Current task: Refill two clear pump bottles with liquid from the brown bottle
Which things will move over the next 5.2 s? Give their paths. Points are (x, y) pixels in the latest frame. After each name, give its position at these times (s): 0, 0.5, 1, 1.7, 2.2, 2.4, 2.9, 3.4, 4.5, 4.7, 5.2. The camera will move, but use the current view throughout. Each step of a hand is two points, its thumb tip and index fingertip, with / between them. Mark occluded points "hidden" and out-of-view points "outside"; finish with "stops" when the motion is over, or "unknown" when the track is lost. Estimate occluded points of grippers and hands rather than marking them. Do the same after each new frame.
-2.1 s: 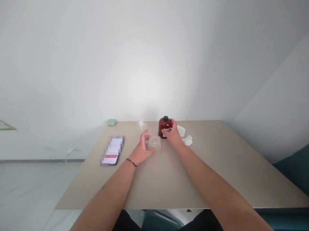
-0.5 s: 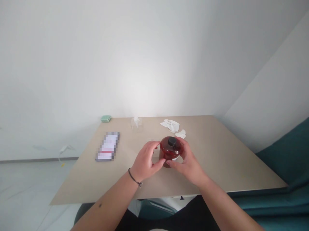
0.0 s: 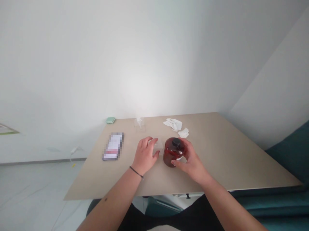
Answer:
brown bottle with white label: (173, 153) (171, 155) (166, 152) (159, 151) stops
clear square bottle without pump: (157, 147) (156, 137) (155, 136) (155, 133) stops
small black bottle cap: (176, 142) (173, 145) (169, 142) (159, 142) (158, 142) (159, 142) (158, 141) (159, 142) hidden hidden hidden
left hand: (157, 150)/(158, 140) (159, 143)/(149, 123) (157, 141)/(148, 125) (162, 157)/(157, 138) stops
right hand: (172, 160)/(178, 139) (169, 162)/(176, 142) (164, 160)/(171, 139) (162, 151)/(164, 136) (157, 143)/(159, 140) (160, 141)/(155, 141) (160, 141)/(161, 136) (163, 141)/(160, 135) (173, 137)/(171, 133) (177, 137)/(172, 135) (170, 138)/(165, 132)

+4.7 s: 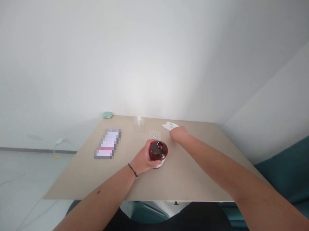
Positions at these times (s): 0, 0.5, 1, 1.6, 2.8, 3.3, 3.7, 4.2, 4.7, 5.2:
brown bottle with white label: (158, 154) (159, 154) (158, 155) (172, 143) (169, 140) stops
clear square bottle without pump: (155, 136) (155, 136) (155, 136) (152, 139) (151, 143) stops
left hand: (162, 163)/(158, 143) (163, 163)/(158, 142) (149, 142)/(145, 133) (153, 144)/(149, 130) (152, 148)/(150, 132) (152, 149)/(150, 134) stops
right hand: (175, 142)/(170, 139) (169, 142)/(164, 135) (160, 169)/(161, 142) (170, 150)/(174, 132) (170, 147)/(171, 134) (172, 147)/(170, 133) (173, 146)/(170, 133) stops

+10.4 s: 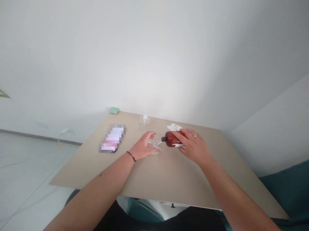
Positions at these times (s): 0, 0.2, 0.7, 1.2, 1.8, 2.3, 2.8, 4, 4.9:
brown bottle with white label: (175, 139) (175, 139) (175, 139) (174, 139) (174, 139) (174, 140) (184, 137) (171, 141) (173, 139)
left hand: (157, 149)/(156, 134) (158, 149)/(156, 134) (157, 149)/(156, 134) (157, 149)/(156, 134) (157, 149)/(156, 134) (156, 149)/(156, 133) (154, 143)/(152, 131) (155, 149)/(156, 134) (156, 149)/(157, 134)
right hand: (182, 144)/(173, 132) (182, 144)/(173, 132) (182, 144)/(173, 132) (181, 144)/(173, 132) (182, 144)/(174, 132) (176, 146)/(175, 132) (179, 141)/(189, 130) (174, 148)/(173, 135) (179, 144)/(173, 133)

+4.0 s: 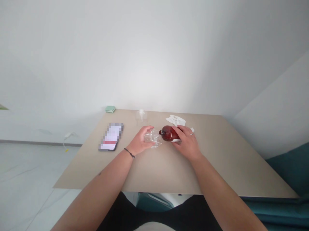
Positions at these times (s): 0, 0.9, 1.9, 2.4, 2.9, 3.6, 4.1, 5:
brown bottle with white label: (171, 133) (172, 131) (172, 130) (172, 130) (172, 130) (172, 130) (172, 131) (183, 125)
right hand: (174, 140)/(172, 127) (178, 136)/(171, 124) (180, 135)/(170, 124) (180, 135)/(170, 124) (180, 134)/(170, 124) (180, 134)/(170, 123) (178, 137)/(171, 124) (177, 129)/(185, 117)

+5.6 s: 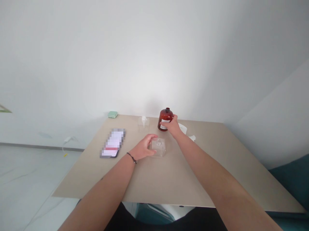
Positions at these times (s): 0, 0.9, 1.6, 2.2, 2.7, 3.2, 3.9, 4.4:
small crumpled white tissue: (192, 138) (192, 138) (189, 139) (183, 135) (162, 141) (154, 141) (162, 139) (166, 146)
left hand: (157, 152)/(157, 137) (159, 155)/(157, 132) (159, 154)/(157, 133) (160, 154)/(156, 132) stops
right hand: (161, 123)/(170, 115) (172, 121)/(184, 112) (192, 140)/(187, 135) (183, 139)/(180, 133) (163, 148)/(159, 146) (155, 142)/(154, 144) (156, 135)/(160, 137) (163, 139)/(166, 142)

